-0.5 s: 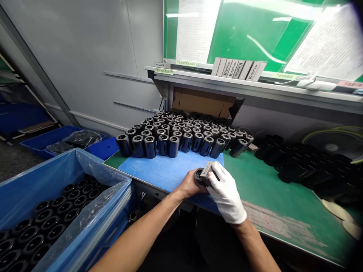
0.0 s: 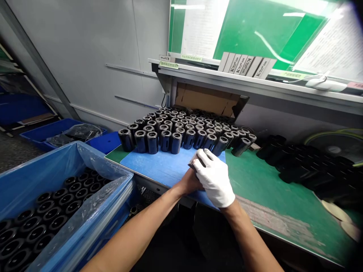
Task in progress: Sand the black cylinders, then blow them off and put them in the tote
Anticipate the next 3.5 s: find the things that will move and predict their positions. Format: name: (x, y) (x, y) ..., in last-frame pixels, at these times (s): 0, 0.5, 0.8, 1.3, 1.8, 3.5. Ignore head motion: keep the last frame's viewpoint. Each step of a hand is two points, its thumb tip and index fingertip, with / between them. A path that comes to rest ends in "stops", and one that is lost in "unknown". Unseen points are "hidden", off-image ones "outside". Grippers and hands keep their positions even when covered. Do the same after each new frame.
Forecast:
glossy black cylinder: (199, 171) (209, 179) (209, 180) (209, 181) (211, 179) (224, 190)
gray sanding sponge block: (195, 161) (217, 174) (244, 180) (213, 173) (254, 191) (223, 189)
left hand: (214, 186)/(210, 170) (216, 192)/(214, 175) (217, 192)/(214, 176) (217, 192)/(216, 176) (218, 191)/(213, 172) (219, 187)/(221, 183)
right hand: (204, 171)/(202, 169) (218, 175)/(213, 173) (243, 182)/(250, 170) (210, 175)/(208, 173) (255, 193)/(266, 181) (215, 187)/(220, 170)

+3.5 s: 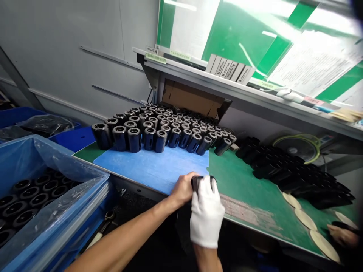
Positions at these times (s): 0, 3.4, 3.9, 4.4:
gray sanding sponge block: (203, 183) (226, 171) (224, 175) (236, 181)
right hand: (195, 181)/(201, 165) (224, 172)/(235, 162) (225, 177)/(231, 169) (234, 186)/(237, 176)

